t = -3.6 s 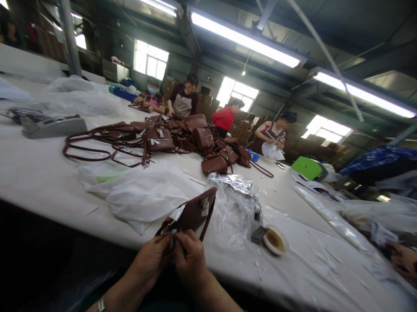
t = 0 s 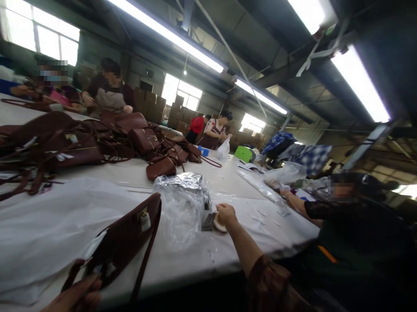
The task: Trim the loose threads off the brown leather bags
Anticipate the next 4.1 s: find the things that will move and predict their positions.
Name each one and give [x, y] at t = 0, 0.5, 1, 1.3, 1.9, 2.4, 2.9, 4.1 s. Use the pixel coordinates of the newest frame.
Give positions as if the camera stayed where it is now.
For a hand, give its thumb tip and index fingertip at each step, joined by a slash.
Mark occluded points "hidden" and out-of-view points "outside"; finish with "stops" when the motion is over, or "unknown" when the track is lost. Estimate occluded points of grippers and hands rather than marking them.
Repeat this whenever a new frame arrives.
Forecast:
right hand: [216, 203]/[216, 207] [213, 207]/[213, 211] [212, 224]/[212, 228] [170, 252]/[169, 261] [100, 279]/[89, 292] [95, 275]/[101, 279] [98, 273]/[98, 282] [98, 274]/[95, 283]

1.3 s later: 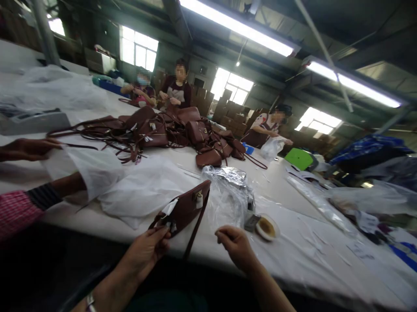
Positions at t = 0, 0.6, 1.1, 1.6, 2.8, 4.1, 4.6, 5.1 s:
right hand: [219, 234]/[218, 241] [171, 230]/[165, 235] [168, 226]/[170, 230] [170, 225]/[169, 231] [170, 226]/[168, 231] stops

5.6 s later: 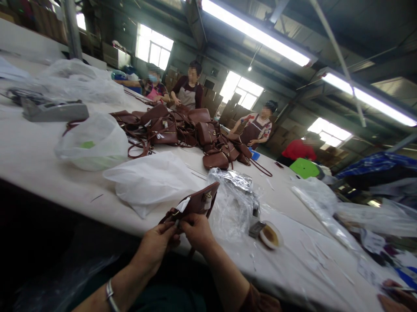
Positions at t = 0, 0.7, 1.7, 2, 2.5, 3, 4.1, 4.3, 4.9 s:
right hand: [183, 224]/[177, 226] [185, 227]/[182, 229] [179, 223]/[179, 223] [179, 223]/[178, 223] [183, 226]/[177, 228] [183, 228]/[181, 227] [180, 227]/[176, 232] [180, 226]/[176, 230] [179, 226]/[176, 235]

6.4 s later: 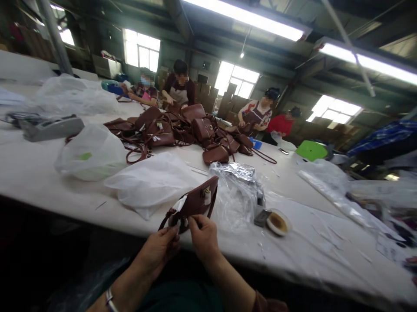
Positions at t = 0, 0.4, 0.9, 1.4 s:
left hand: [180, 228]/[178, 233] [181, 228]/[178, 233] [177, 226]/[179, 227] [184, 225]/[183, 224]
right hand: [189, 219]/[185, 222] [179, 223]/[178, 229] [189, 220]/[185, 229] [206, 217]/[199, 217]

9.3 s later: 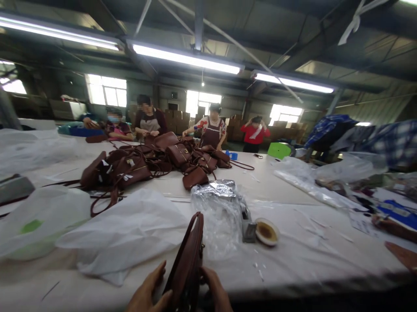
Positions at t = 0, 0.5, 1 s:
brown leather bag with strap: [186, 264] [183, 259] [180, 253]

